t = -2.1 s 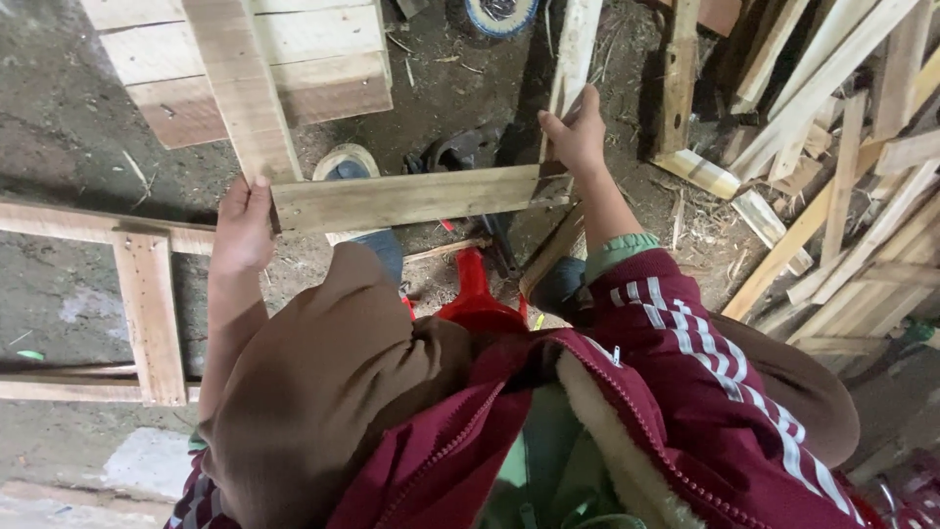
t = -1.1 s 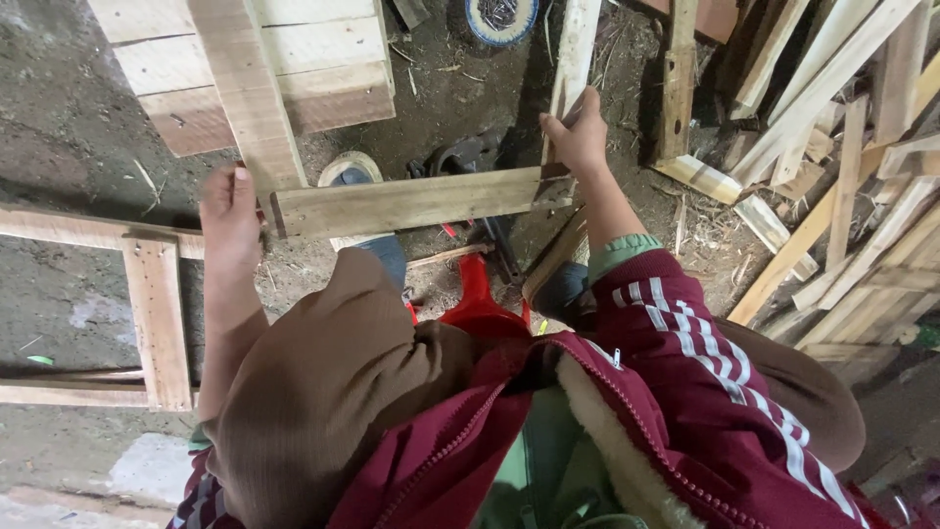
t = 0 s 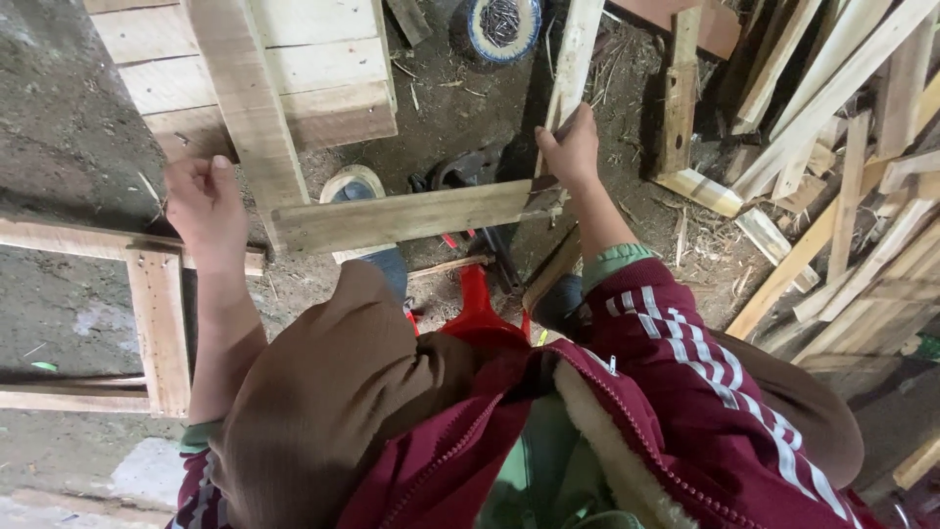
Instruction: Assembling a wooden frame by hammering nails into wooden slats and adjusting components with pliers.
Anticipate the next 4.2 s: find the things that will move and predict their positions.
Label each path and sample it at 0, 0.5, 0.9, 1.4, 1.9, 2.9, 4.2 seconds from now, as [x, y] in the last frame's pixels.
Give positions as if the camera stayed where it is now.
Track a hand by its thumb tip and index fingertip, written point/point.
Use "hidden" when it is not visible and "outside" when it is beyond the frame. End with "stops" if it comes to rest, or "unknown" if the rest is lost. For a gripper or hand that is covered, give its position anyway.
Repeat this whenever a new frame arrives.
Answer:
U-shaped wooden frame: [416, 215] [411, 217] [418, 215] [406, 230] [375, 242] [309, 287] [340, 276]
left hand: [220, 162]/[209, 170] [244, 163]/[212, 149] [243, 158]/[228, 166] [233, 179]/[222, 179] [191, 218]/[185, 220] [116, 301]/[128, 307] [155, 281]/[175, 295]
right hand: [544, 132]/[569, 112] [541, 135]/[568, 116] [542, 123]/[577, 107] [532, 135]/[564, 113] [497, 135]/[526, 103] [371, 183]/[383, 125] [413, 179]/[435, 145]

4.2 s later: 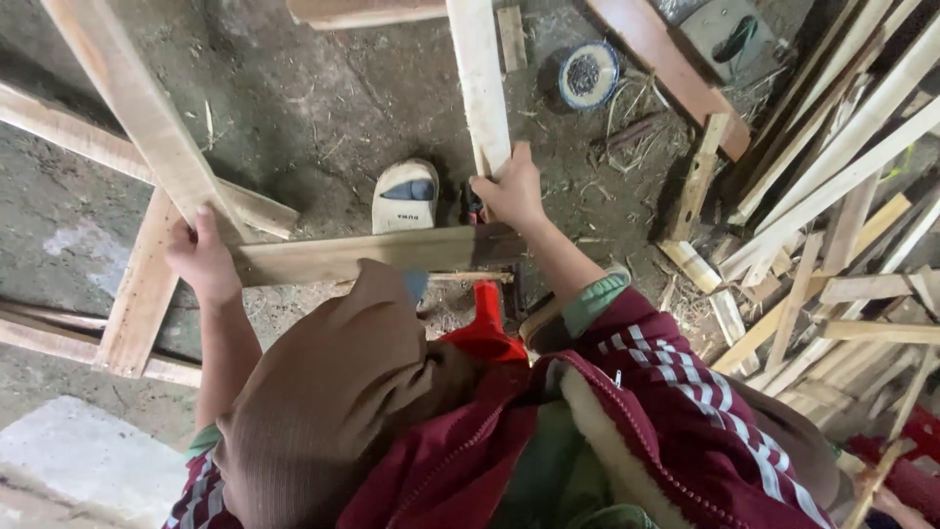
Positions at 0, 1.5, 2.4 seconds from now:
U-shaped wooden frame: [378, 254] [474, 246] [474, 246]
left hand: [202, 210]/[213, 230] [337, 187]/[316, 171] [348, 243]/[320, 165]
right hand: [480, 179]/[506, 155] [744, 247]/[751, 244] [756, 242]/[759, 237]

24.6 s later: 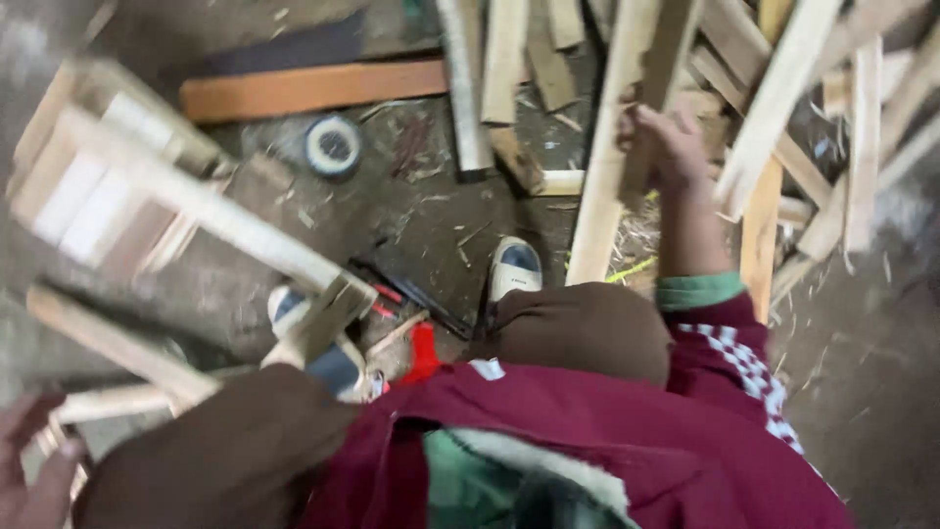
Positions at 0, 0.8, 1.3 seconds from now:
U-shaped wooden frame: [305, 341] [305, 341] [383, 338]
short pale wooden slat: [660, 88] [209, 234] [242, 211]
left hand: [67, 465]/[31, 408] [198, 404]/[170, 399] [246, 393]/[235, 402]
right hand: [639, 110]/[634, 85] [255, 193]/[222, 173] [336, 242]/[336, 196]

